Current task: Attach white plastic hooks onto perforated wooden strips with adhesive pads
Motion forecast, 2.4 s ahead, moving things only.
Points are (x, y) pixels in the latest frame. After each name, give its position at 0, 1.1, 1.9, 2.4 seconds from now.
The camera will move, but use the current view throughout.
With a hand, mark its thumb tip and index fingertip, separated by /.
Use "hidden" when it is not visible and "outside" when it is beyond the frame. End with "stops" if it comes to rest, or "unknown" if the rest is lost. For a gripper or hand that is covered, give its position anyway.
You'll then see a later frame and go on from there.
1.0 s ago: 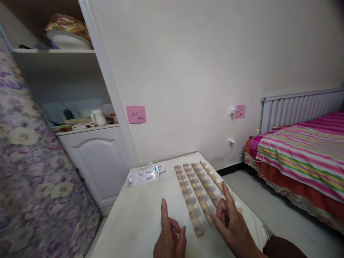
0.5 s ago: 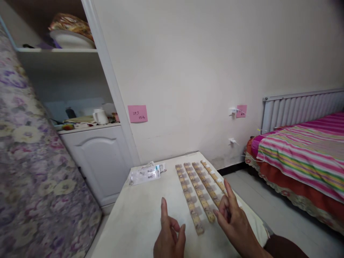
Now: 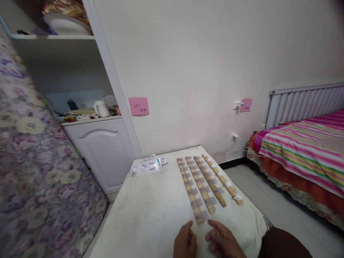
left hand: (194, 235)/(194, 226) (199, 223)/(202, 215) (196, 218)/(197, 213) (193, 219)/(194, 212)
right hand: (209, 229)/(208, 225) (211, 230)/(209, 229) (204, 226)/(203, 218) (200, 226)/(200, 222)

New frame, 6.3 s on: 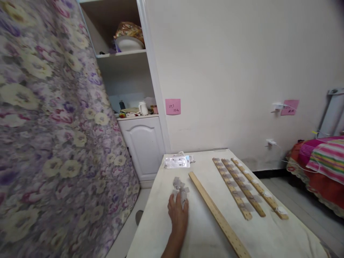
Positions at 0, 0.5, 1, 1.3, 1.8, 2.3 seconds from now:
perforated wooden strip: hidden (165, 212) (156, 206) (157, 193) stops
left hand: (184, 202)/(180, 194) (168, 228)/(159, 208) (151, 226)/(150, 209) (151, 222)/(148, 208) unknown

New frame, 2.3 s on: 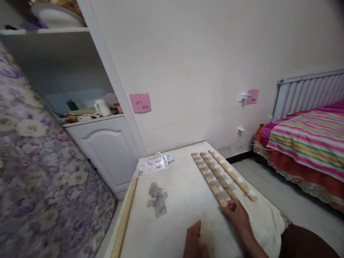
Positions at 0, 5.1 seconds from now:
perforated wooden strip: (209, 178) (141, 209)
right hand: (222, 205)/(228, 205) (235, 198)/(238, 200)

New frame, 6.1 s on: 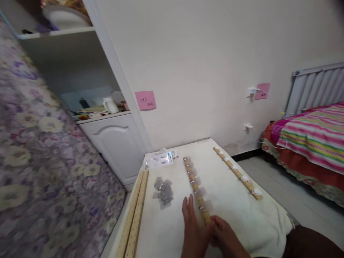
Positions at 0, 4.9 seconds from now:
perforated wooden strip: (196, 190) (135, 235)
right hand: (206, 224)/(208, 228) (247, 190)/(254, 191)

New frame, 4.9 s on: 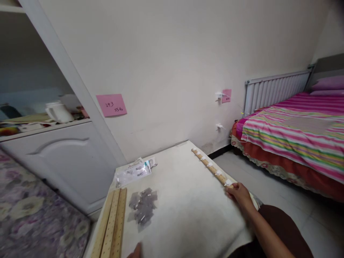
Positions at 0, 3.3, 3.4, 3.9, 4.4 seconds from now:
perforated wooden strip: (213, 169) hidden hidden outside outside

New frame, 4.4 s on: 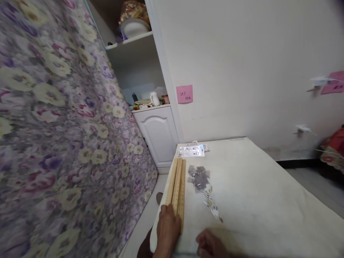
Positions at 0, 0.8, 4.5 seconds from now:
perforated wooden strip: (176, 195) (177, 186) (177, 186)
bunch of white plastic hooks: (211, 204) (214, 192) (210, 194)
left hand: (175, 216)/(173, 206) (206, 209)/(206, 198) (194, 156)/(205, 174)

